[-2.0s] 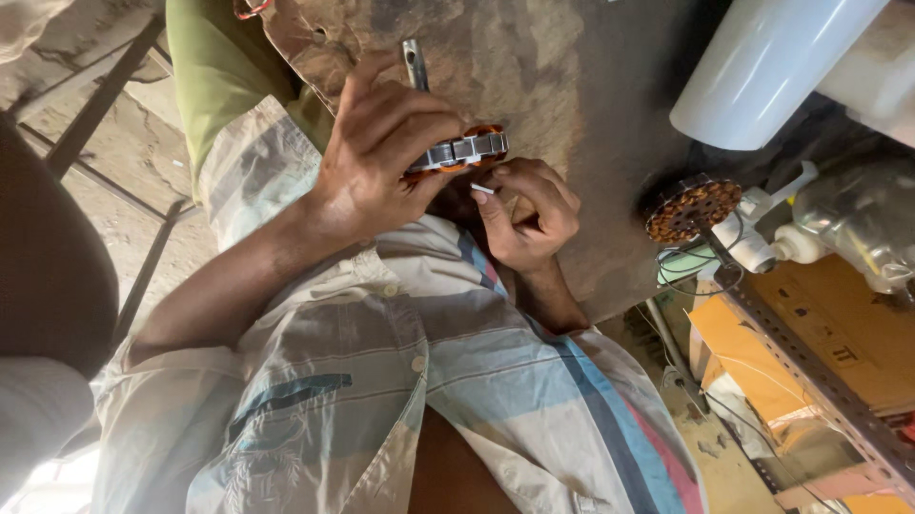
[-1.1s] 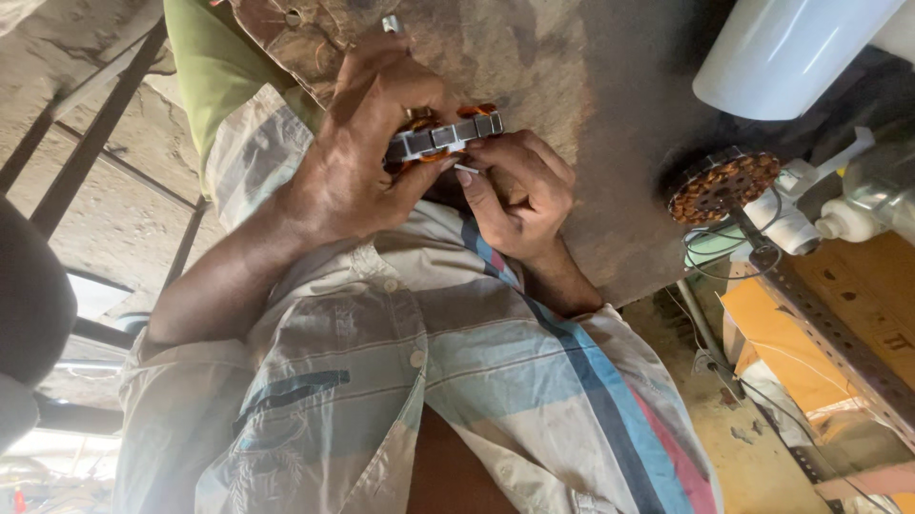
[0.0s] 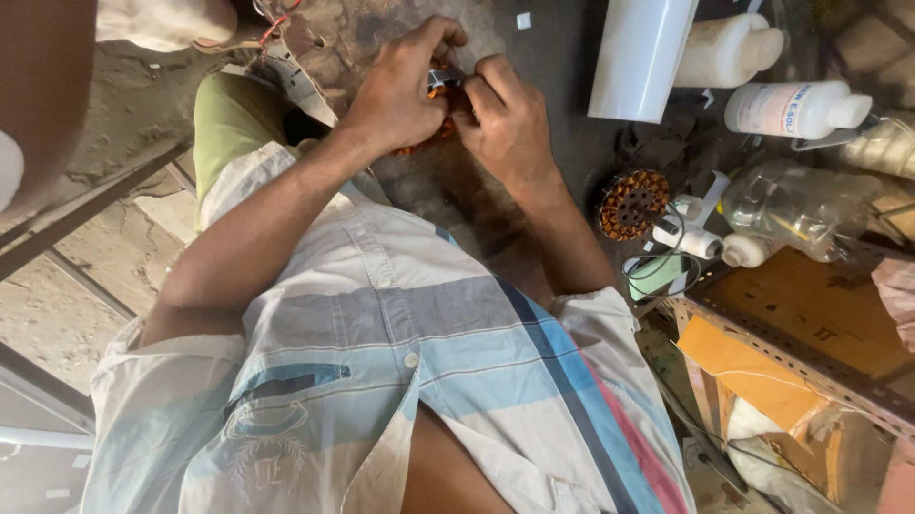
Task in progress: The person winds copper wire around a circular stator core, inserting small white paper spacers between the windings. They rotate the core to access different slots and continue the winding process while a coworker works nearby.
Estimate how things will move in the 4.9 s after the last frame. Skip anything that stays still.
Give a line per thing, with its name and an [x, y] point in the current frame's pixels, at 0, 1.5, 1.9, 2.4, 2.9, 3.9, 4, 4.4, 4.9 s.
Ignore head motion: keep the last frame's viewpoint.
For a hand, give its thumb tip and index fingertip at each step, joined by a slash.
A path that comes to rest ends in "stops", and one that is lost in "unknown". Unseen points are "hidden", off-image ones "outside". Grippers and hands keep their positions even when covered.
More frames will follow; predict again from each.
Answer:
copper-wound stator with metal shaft: [433, 107] [438, 142] [438, 143] [446, 138] [441, 141] [435, 144] [430, 147] [429, 155] [424, 156]
small white paper spacer: hidden hidden hidden hidden hidden [513, 150] [498, 138] [453, 162] [442, 169]
left hand: [442, 94]/[459, 39] [472, 113]/[488, 47] [466, 110]/[487, 45] [466, 107]/[486, 38] [468, 114]/[487, 48] [463, 129]/[482, 76] [457, 137]/[478, 85] [413, 148]/[437, 126] [415, 157]/[431, 144]
right hand: [464, 98]/[470, 91] [483, 112]/[493, 102] [483, 111]/[494, 103] [475, 112]/[495, 103] [485, 119]/[490, 108] [496, 138]/[505, 133] [502, 142]/[506, 136] [458, 162]/[462, 145] [449, 170]/[458, 131]

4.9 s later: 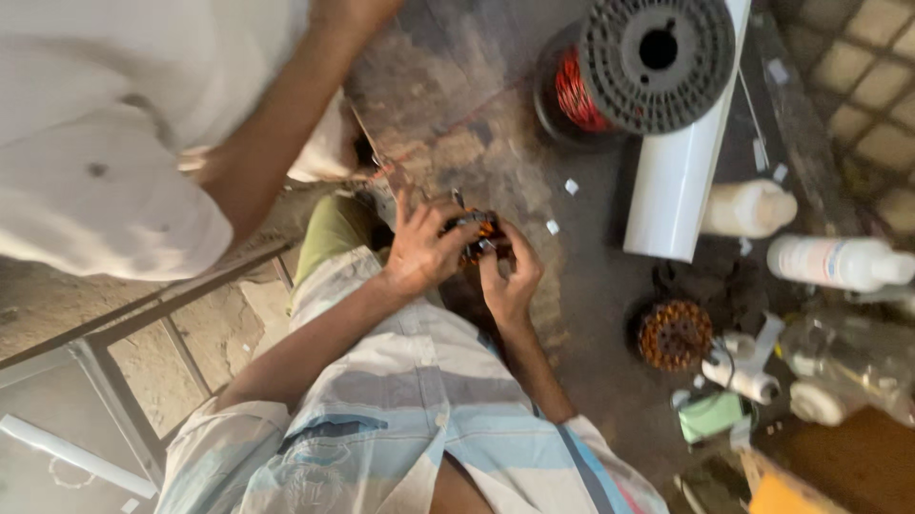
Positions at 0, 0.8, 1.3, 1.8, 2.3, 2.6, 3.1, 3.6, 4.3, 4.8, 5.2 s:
copper-wound stator with metal shaft: [470, 234] [475, 222] [468, 225] [470, 226] [468, 221] [471, 223] [471, 223] [473, 229] [481, 224] [508, 226] [505, 225]
small white paper spacer: [483, 246] [481, 240] [484, 229] [490, 232] [482, 223] [482, 223] [482, 227] [488, 230] hidden hidden hidden
small white paper spacer: [552, 226] [552, 226] [552, 226] [552, 226] [552, 226] [552, 226] [552, 226] [552, 226] [543, 216] [533, 223] [513, 220]
left hand: [464, 234]/[476, 224] [462, 236]/[473, 227] [462, 237]/[473, 233] [466, 239]/[475, 233] [468, 232]/[472, 231] [470, 231]/[472, 233] [471, 240]/[471, 237] [472, 247]/[470, 233] [476, 238]/[478, 199] [501, 227]/[496, 197] [498, 225]/[500, 216]
right hand: [489, 247]/[498, 218] [492, 247]/[494, 226] [495, 231]/[491, 226] [492, 229]/[499, 229] [491, 227]/[489, 222] [488, 226]/[486, 220] [483, 231]/[489, 220] [483, 237]/[495, 230] [554, 214]/[562, 205] [554, 220]/[552, 215] [538, 214]/[541, 210]

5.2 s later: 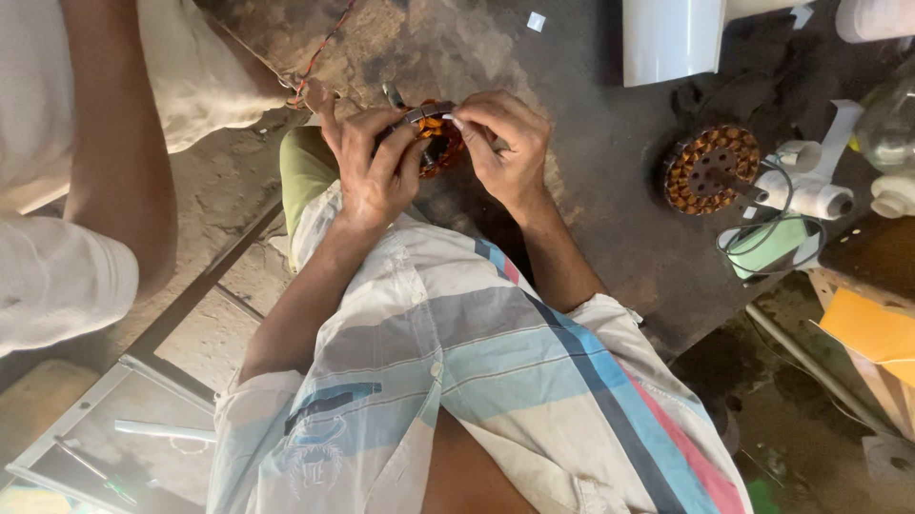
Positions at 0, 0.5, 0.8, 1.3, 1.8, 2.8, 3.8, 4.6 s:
copper-wound stator with metal shaft: [426, 137] [414, 134] [407, 129] [409, 130] [412, 136] [443, 183] [410, 113] [395, 107]
small white paper spacer: [450, 119] [444, 139] [445, 139] [453, 133] [463, 143] hidden hidden hidden
left hand: [421, 137]/[411, 129] [416, 142]/[413, 135] [410, 142]/[414, 137] [405, 147]/[415, 135] [420, 148]/[420, 152] [447, 173]/[442, 137] [398, 115]/[381, 83] [415, 116]/[396, 66]
right hand: [458, 112]/[458, 107] [442, 125]/[441, 127] [436, 128]/[428, 126] [432, 124]/[423, 124] [435, 144]/[438, 126] [451, 151]/[446, 136] [413, 88]/[418, 72] [397, 102]/[408, 78]

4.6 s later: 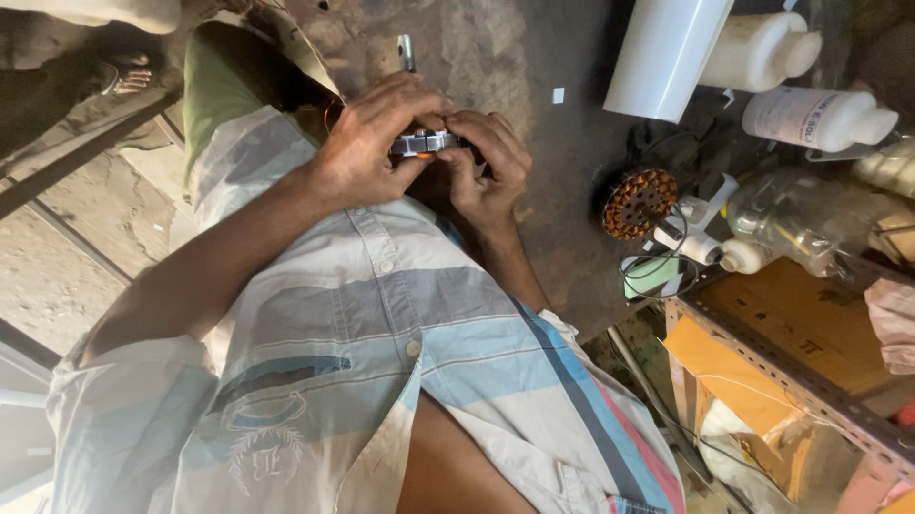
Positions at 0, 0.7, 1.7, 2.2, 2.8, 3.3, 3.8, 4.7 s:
copper-wound stator with metal shaft: [426, 143] [430, 125] [422, 95] [419, 89] [416, 85] [418, 90] [422, 85] [418, 78]
small white paper spacer: [558, 96] hidden [519, 92] hidden hidden [478, 79] [455, 59] [435, 72]
left hand: [437, 153]/[442, 103] [424, 142]/[438, 97] [416, 87]/[411, 62] [413, 82]/[408, 60] [412, 84]/[421, 64] [419, 77]/[405, 21] [424, 76]/[414, 20] [422, 74]/[414, 25]
right hand: [435, 142]/[451, 119] [515, 100]/[522, 81] [508, 96]/[514, 75] [428, 101]/[439, 63] [426, 110]/[439, 60] [470, 92]/[480, 64] [464, 53]/[463, 49] [450, 71]/[447, 67]

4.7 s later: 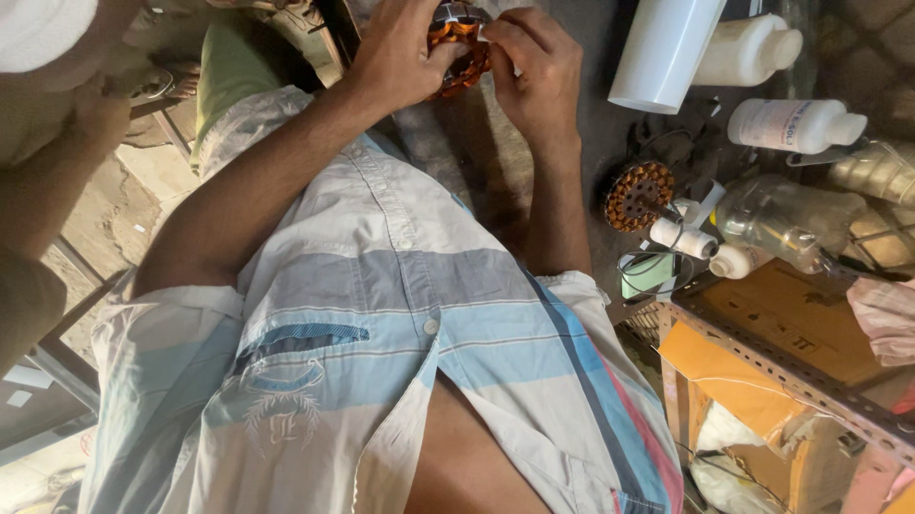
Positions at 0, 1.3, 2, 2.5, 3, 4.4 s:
copper-wound stator with metal shaft: [456, 49] [468, 63] [474, 48] [476, 40] [504, 58] [489, 62]
small white paper spacer: [482, 31] hidden [516, 41] [498, 57] [544, 41] [505, 34]
right hand: [492, 37]/[492, 29] [498, 42]/[491, 30] [520, 46]/[524, 44] [501, 60]/[509, 53] [555, 43]/[561, 41] [518, 58]/[523, 43]

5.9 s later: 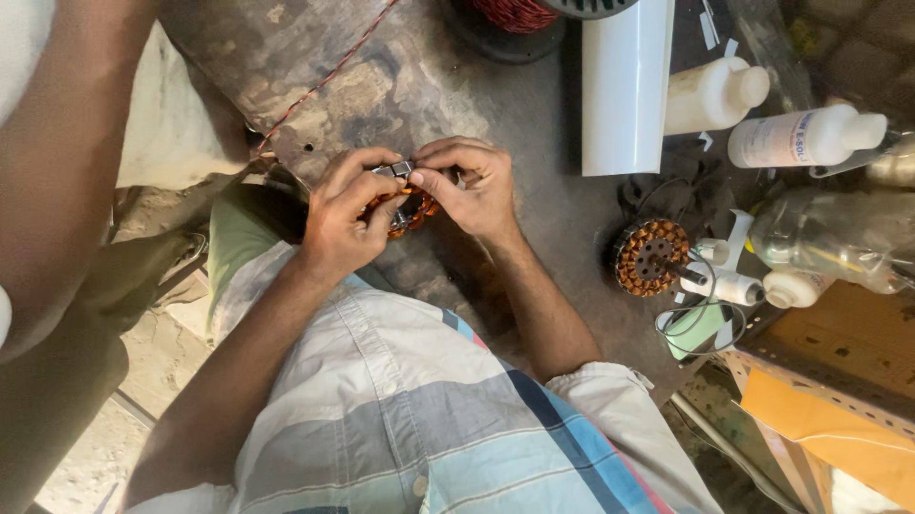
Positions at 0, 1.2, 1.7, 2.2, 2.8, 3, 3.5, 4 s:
copper-wound stator with metal shaft: [405, 197] [414, 218] [412, 230] [411, 231] [404, 236] [403, 235] [406, 230] [406, 202]
small white paper spacer: hidden hidden hidden hidden hidden outside [454, 203] [428, 203]
left hand: [398, 193]/[393, 185] [411, 222]/[394, 164] [405, 226]/[399, 181] [406, 226]/[398, 184] [413, 231]/[421, 179] [421, 224]/[420, 180] [405, 219]/[382, 191] [405, 212]/[400, 195]
right hand: [414, 175]/[419, 168] [464, 26]/[439, 14] outside [399, 48]/[367, 3] [386, 14]/outside outside [459, 203]/[458, 181] [433, 209]/[434, 185]

